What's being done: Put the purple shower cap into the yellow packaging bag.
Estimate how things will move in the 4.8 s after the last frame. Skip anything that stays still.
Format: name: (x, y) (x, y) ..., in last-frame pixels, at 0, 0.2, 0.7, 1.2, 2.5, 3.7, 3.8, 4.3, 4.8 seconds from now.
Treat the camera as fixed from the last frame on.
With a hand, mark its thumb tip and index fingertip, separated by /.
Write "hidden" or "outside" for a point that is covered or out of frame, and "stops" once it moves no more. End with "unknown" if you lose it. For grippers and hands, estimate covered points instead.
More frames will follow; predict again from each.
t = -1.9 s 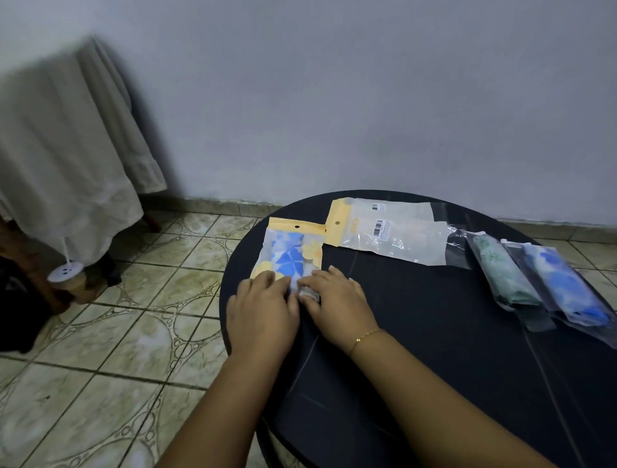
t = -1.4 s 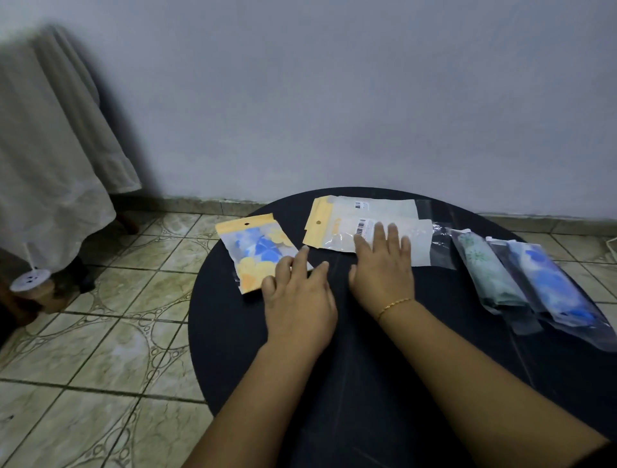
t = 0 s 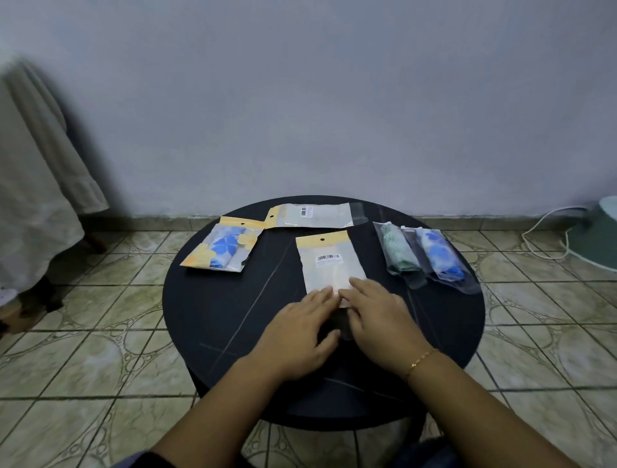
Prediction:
yellow packet with pink shower cap: (332, 270) (347, 274) (338, 276) (334, 279) stops
left hand: (339, 325)/(339, 281) (357, 347)/(350, 301) (352, 357)/(340, 366) (307, 325)/(324, 304) (307, 325)/(314, 315) (312, 300)/(312, 311) (311, 300)/(308, 302) (353, 330)/(349, 285) (351, 324)/(350, 286)
right hand: (349, 302)/(333, 281) (356, 317)/(339, 284) (346, 326)/(345, 308) (376, 297)/(356, 275) (357, 331)/(350, 318) (366, 296)/(373, 292) (365, 296)/(372, 288) (365, 298)/(381, 278) (340, 309)/(341, 281)

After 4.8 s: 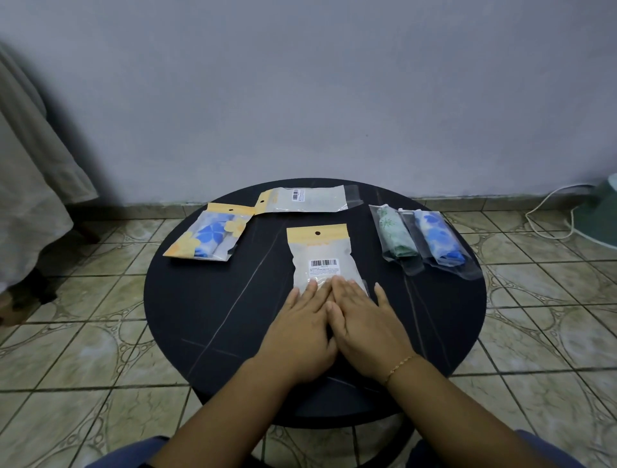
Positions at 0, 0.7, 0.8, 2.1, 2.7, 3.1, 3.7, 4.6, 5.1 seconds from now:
yellow packet with pink shower cap: (325, 270) (322, 273) (322, 273) (278, 246) (270, 261) (276, 254) (258, 240) (261, 239) (260, 236)
left hand: (342, 315)/(341, 274) (335, 315)/(331, 279) (338, 317)/(332, 280) (230, 252)/(238, 246) (252, 273)/(256, 307) (229, 246)/(224, 235) (221, 252)/(213, 239) (289, 235)/(287, 228) (284, 234)/(285, 223)
right hand: (329, 299)/(331, 269) (327, 304)/(332, 280) (326, 303)/(332, 280) (318, 261)/(325, 228) (269, 264)/(290, 248) (256, 273)/(272, 249) (249, 260)/(256, 237) (330, 225)/(336, 217) (313, 216)/(318, 214)

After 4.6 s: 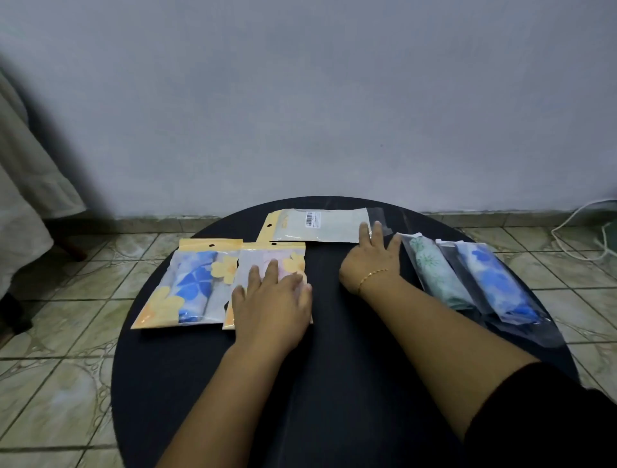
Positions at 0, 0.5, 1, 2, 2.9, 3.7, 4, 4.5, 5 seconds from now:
yellow packet with purple-gray patterned shower cap: (321, 225) (328, 223) (347, 287) (386, 373) (382, 370) (393, 370) (381, 371) stops
left hand: (306, 279)/(301, 266) (300, 277)/(299, 260) (345, 346)/(341, 280) outside/(406, 399) (351, 434)/(385, 408) (347, 419)/(351, 418) (343, 403)/(345, 404) (339, 390)/(316, 350) outside/(412, 370)
right hand: (354, 261)/(359, 248) (335, 252)/(339, 247) (326, 331)/(333, 300) (423, 434)/(402, 357) (491, 427)/(457, 390) (442, 409)/(439, 434) (434, 396)/(447, 438) (422, 378)/(457, 436) (422, 378)/(438, 422)

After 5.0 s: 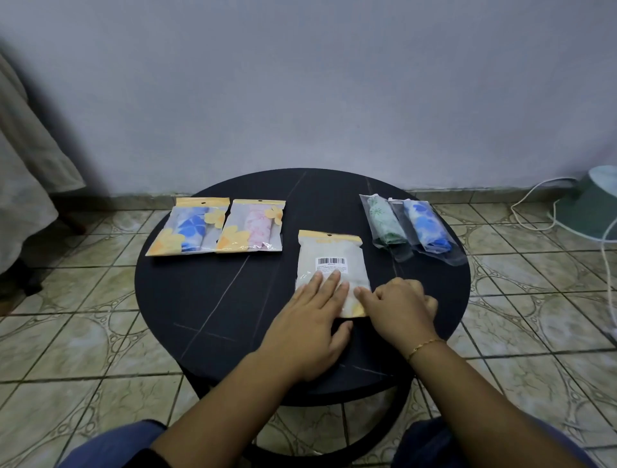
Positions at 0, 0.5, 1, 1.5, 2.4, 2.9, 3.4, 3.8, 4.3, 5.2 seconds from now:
yellow packet with blue shower cap: (190, 227) (190, 227) (190, 227) (190, 227) (190, 227) (190, 227) (190, 227) (190, 227) (190, 227) (183, 215)
yellow packet with purple-gray patterned shower cap: (332, 271) (334, 268) (334, 270) (330, 262) (328, 276) (331, 267) (331, 268) (331, 270) (325, 266) (294, 211)
left hand: (352, 322)/(350, 272) (350, 314)/(349, 272) (346, 317)/(346, 277) (344, 308)/(312, 254) (299, 259)/(299, 277) (325, 265)/(329, 241) (326, 271)/(325, 246) (324, 270)/(326, 250) (304, 247)/(297, 221) (231, 233)/(225, 217)
right hand: (359, 281)/(370, 311) (329, 299)/(332, 266) (332, 294)/(336, 269) (352, 278)/(375, 236) (338, 292)/(325, 277) (334, 267)/(336, 242) (335, 271)/(337, 245) (335, 272)/(335, 249) (310, 276)/(313, 281) (272, 228)/(279, 212)

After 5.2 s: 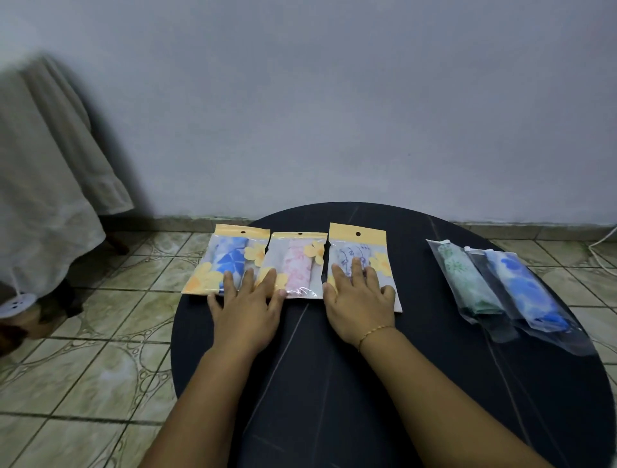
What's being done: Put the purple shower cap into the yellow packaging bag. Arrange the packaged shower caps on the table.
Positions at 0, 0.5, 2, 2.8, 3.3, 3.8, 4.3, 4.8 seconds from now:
clear pouch with green shower cap: (469, 284) (469, 284) (459, 351) (452, 359) (451, 356) (447, 353) (432, 346) (436, 342)
left hand: (280, 286)/(273, 263) (331, 283)/(323, 252) (461, 440)/(479, 415) (447, 441)/(465, 401) (458, 442)/(465, 413) (447, 427)/(459, 416) (438, 397)/(439, 399) (434, 380)/(434, 404)
right hand: (328, 281)/(334, 259) (353, 277)/(362, 251) (471, 431)/(461, 371) outside/(490, 409) (512, 462)/(486, 443) (505, 432)/(507, 431) (518, 408)/(496, 408) (479, 377)/(488, 408)

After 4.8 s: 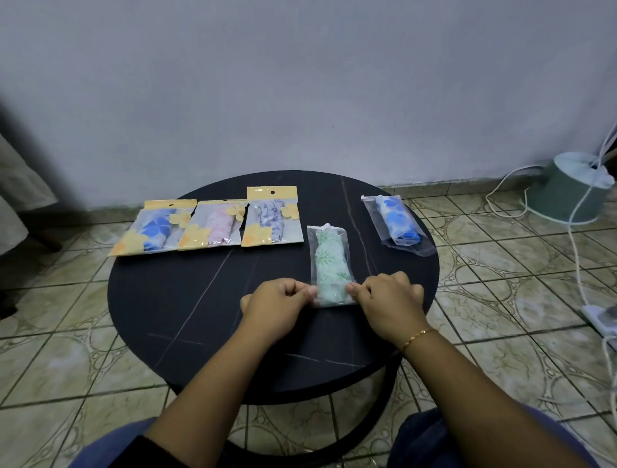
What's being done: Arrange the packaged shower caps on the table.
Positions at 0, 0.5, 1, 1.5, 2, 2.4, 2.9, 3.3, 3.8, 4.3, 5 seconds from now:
clear pouch with green shower cap: (332, 265) (331, 261) (332, 258) (334, 255) (334, 252) (335, 248) (336, 249) (336, 258) (336, 255) (321, 257) (316, 254)
left hand: (316, 282)/(316, 298) (304, 274)/(305, 290) (310, 282)/(303, 296) (315, 283)/(309, 281) (325, 296)/(329, 292) (335, 306)/(340, 287) (332, 302)/(337, 278) (325, 297)/(299, 251) (326, 274)/(288, 253) (322, 275)/(316, 274) (333, 274)/(331, 285)
right hand: (348, 276)/(359, 298) (347, 274)/(357, 299) (349, 280)/(359, 296) (347, 304)/(341, 299) (340, 312)/(335, 298) (339, 304)/(338, 298) (349, 305)/(339, 279) (348, 298)/(351, 279) (329, 311)/(341, 274) (339, 300)/(349, 292) (341, 297)/(334, 286)

